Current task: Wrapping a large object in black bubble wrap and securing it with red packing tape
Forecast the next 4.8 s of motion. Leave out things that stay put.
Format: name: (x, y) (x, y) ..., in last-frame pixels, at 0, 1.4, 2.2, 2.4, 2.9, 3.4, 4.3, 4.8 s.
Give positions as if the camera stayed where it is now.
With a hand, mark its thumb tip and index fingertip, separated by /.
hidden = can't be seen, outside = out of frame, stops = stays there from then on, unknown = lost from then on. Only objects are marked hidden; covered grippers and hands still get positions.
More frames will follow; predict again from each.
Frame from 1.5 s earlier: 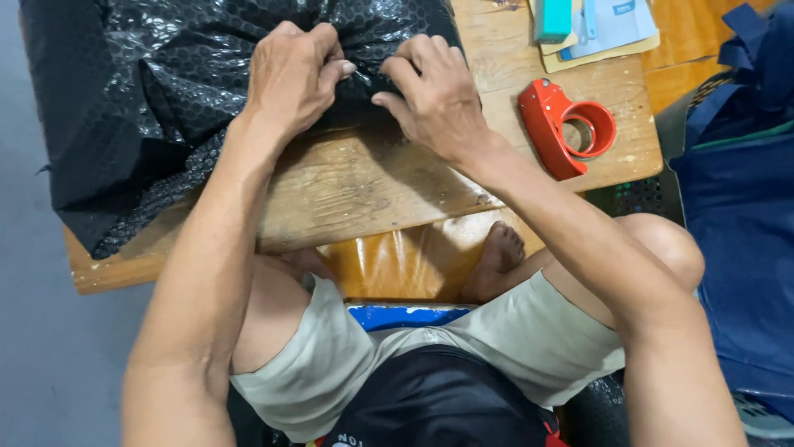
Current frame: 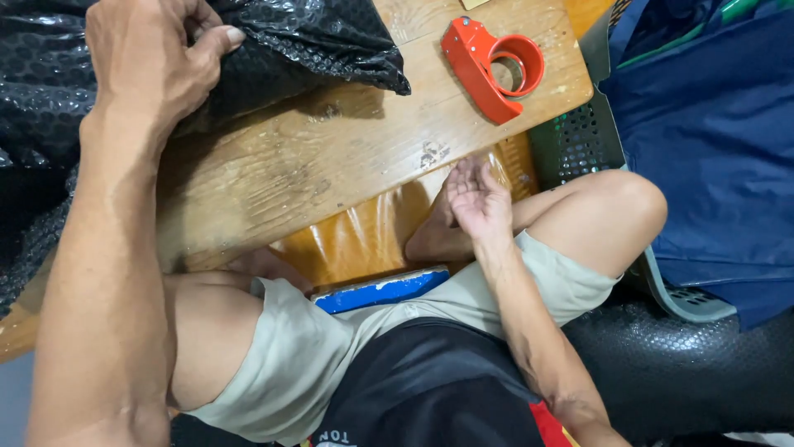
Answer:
black bubble-wrapped package: (161, 81) (45, 119) (48, 120) (48, 118) (29, 122) (35, 112) (39, 93) (46, 92)
left hand: (227, 32)/(208, 30) (201, 52)/(193, 55) (187, 52)/(192, 50) (185, 54)/(195, 46) (171, 47)/(142, 22) (207, 37)/(153, 20) (199, 36)/(196, 44) (213, 47)/(206, 47)
right hand: (487, 166)/(476, 162) (257, 69)/(240, 61) (229, 57)/(214, 36) (232, 58)/(216, 36) (221, 49)/outside (221, 28)/outside (243, 32)/outside (253, 44)/outside

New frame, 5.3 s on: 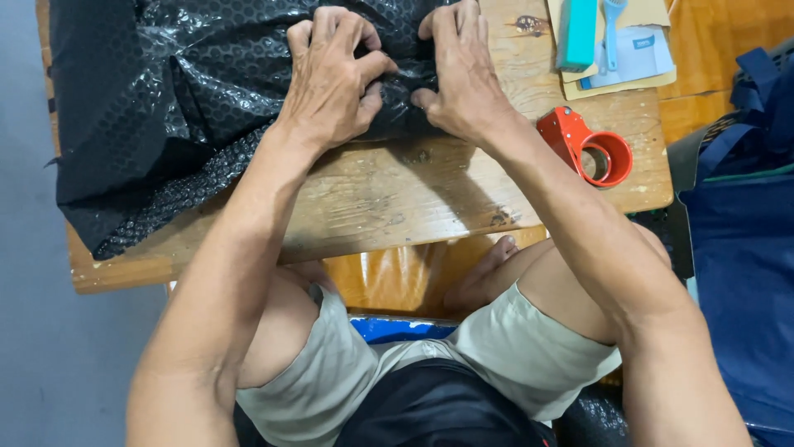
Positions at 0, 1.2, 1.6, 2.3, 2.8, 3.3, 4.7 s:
black bubble-wrapped package: (254, 75) (273, 62) (311, 64) (307, 76) (304, 78) (301, 74) (309, 57)
left hand: (374, 82)/(392, 68) (107, 92)/(9, 50) (172, 116)/(104, 91) (252, 165)/(247, 164) (245, 182)/(256, 187) (226, 175)/(238, 173) (214, 124)/(200, 112)
right hand: (425, 87)/(425, 31) (453, 31)/outside (487, 13)/outside (263, 177)/(268, 171) (266, 186)/(276, 180) (239, 165)/(255, 157) (227, 99)/(226, 81)

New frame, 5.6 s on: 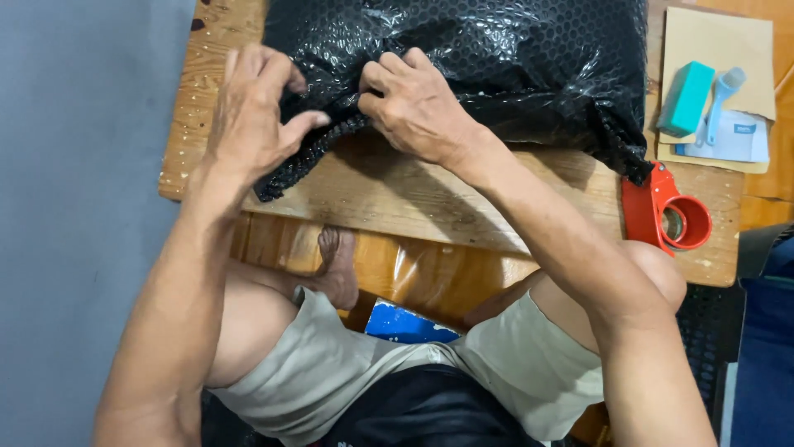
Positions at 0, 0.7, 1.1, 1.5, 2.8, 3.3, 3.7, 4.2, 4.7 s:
left hand: (327, 115)/(299, 91) (250, 156)/(229, 129) (266, 150)/(255, 153) (273, 148)/(266, 157) (251, 128)/(238, 120) (358, 115)/(350, 94) (349, 101)/(341, 89) (353, 98)/(355, 89) (350, 99)/(354, 91)
right hand: (364, 107)/(371, 108) (360, 110)/(371, 103) (366, 117)/(378, 113) (368, 113)/(373, 107) (359, 95)/(384, 86) (388, 86)/(399, 84) (438, 90)/(449, 86) (433, 80)/(445, 81) (378, 98)/(367, 70)

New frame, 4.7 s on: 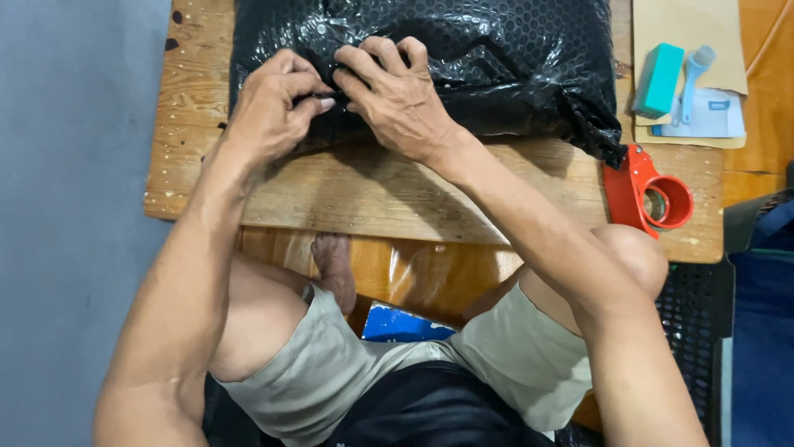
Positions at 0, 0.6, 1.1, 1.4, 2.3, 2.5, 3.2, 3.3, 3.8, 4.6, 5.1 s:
black bubble-wrapped package: (422, 67) (418, 71) (424, 69) (423, 70) (417, 82) (413, 85) (433, 105) stops
red tape dispenser: (644, 192) (644, 192) (644, 192) (644, 192) (644, 192) (638, 201) (508, 291) (488, 297) (466, 303) (454, 305) (457, 301)
left hand: (324, 102)/(327, 94) (321, 92)/(311, 90) (322, 113)/(310, 105) (322, 99)/(312, 99) (309, 101)/(291, 94) (301, 97)/(296, 106) (357, 113)/(337, 127) (415, 170)/(410, 189) (419, 214)/(432, 217) (443, 253)/(418, 219) (438, 244)/(415, 214)
right hand: (349, 99)/(336, 72) (344, 83)/(356, 79) (336, 101)/(344, 100) (339, 96)/(351, 76) (670, 134)/(673, 142) (627, 207)/(654, 221) (501, 317)/(500, 294) (484, 324)/(481, 305) (457, 327)/(461, 322) (443, 347)/(455, 322) (439, 342)/(453, 319)

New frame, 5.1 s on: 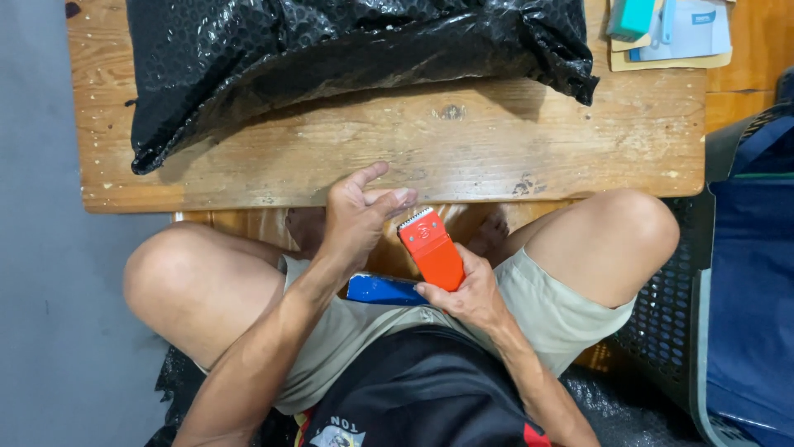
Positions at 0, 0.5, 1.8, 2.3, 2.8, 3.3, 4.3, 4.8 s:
red tape dispenser: (432, 251) (424, 254) (443, 264) (452, 271) (449, 269) (587, 165) (623, 136) (623, 136)
small piece of clear tape: hidden hidden hidden hidden hidden (451, 178) (469, 178) (450, 184)
left hand: (402, 193)/(379, 164) (399, 193)/(377, 164) (443, 232)/(463, 207) (449, 239)/(475, 212) (450, 240)/(476, 217) (465, 224)/(457, 175) (336, 166)/(427, 128) (342, 188)/(410, 137)
right hand: (417, 294)/(430, 269) (417, 293)/(428, 268) (420, 292)/(432, 279) (429, 295)/(440, 285) (425, 288)/(436, 280) (545, 190)/(590, 185) (520, 166)/(517, 149) (453, 182)/(454, 171)

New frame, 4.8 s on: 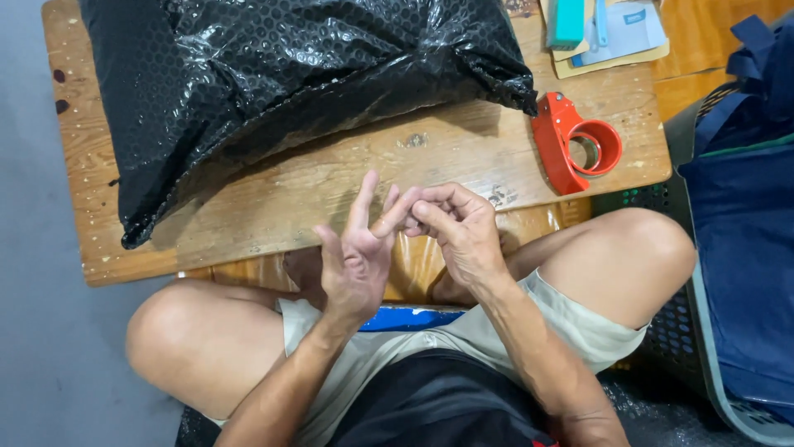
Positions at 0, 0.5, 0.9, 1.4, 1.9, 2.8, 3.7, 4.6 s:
black bubble-wrapped package: (298, 65) (298, 65) (298, 65) (298, 65) (287, 70) (269, 54) (282, 47) (269, 46)
small piece of clear tape: (413, 209) (400, 214) (393, 217) (383, 231) (380, 212) (229, 114) (217, 103) (211, 111)
left hand: (306, 228)/(370, 171) (345, 280)/(358, 178) (367, 288)/(362, 175) (350, 272)/(345, 167) (250, 145)/(213, 112) (203, 105)/(178, 85) (210, 99)/(192, 82) (201, 101)/(167, 89)
right hand: (418, 206)/(419, 196) (406, 215)/(411, 204) (399, 220)/(406, 214) (389, 235)/(394, 230) (395, 208)/(423, 148) (243, 115)/(230, 43) (228, 102)/(223, 41) (197, 102)/(175, 30)

